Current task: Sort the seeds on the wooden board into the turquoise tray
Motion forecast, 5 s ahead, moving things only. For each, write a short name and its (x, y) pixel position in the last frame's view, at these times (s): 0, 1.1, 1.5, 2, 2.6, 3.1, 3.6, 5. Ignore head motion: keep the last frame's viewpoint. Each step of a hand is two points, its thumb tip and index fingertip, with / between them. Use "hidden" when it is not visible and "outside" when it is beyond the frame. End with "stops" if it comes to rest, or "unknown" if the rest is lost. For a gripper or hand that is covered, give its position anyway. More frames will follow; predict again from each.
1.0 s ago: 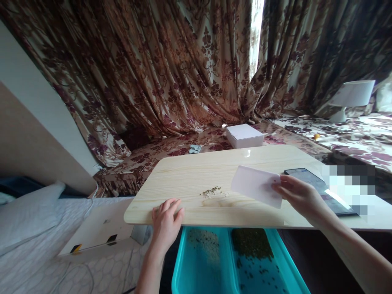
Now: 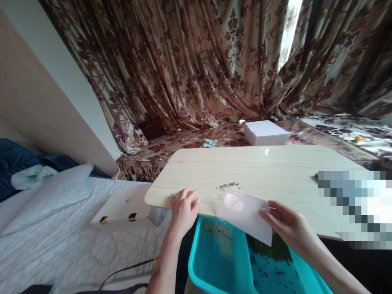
white paper card: hidden (257, 178) (261, 179) (258, 180) (252, 182) (257, 185) (271, 185) (261, 190)

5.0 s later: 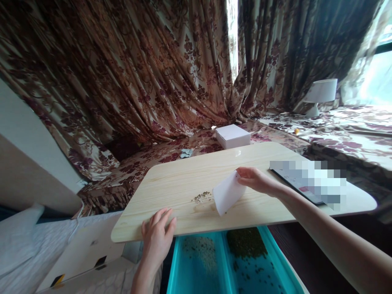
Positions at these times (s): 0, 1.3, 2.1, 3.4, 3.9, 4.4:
white paper card: (228, 193) (234, 190) (229, 182) (244, 188) (227, 191) (217, 194)
right hand: (232, 179)/(227, 174) (239, 178)/(241, 180) (235, 173)/(236, 175) (251, 179)/(253, 182) (234, 184)/(234, 183) (225, 187)/(225, 187)

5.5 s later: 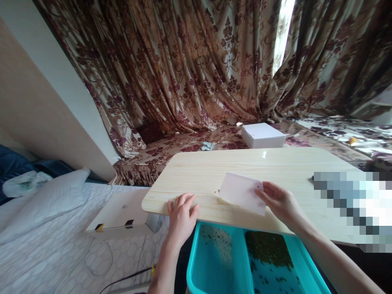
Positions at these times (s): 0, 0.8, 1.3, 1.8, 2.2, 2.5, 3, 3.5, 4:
white paper card: (243, 193) (248, 207) (268, 191) (262, 188) (260, 187) (258, 184) (255, 186) (233, 191) hidden
right hand: (255, 189)/(253, 189) (258, 206)/(256, 205) (280, 187)/(280, 187) (273, 183)/(272, 184) (269, 181)/(269, 181) (267, 177)/(267, 179) (265, 180)/(268, 183) (244, 178)/(243, 180) unknown

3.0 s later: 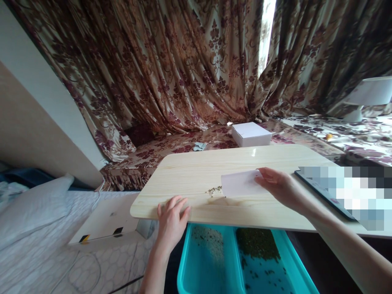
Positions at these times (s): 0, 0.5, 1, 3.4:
white paper card: (242, 184) (221, 191) hidden hidden
right hand: (250, 177)/(254, 180) (231, 177)/(231, 179) unknown

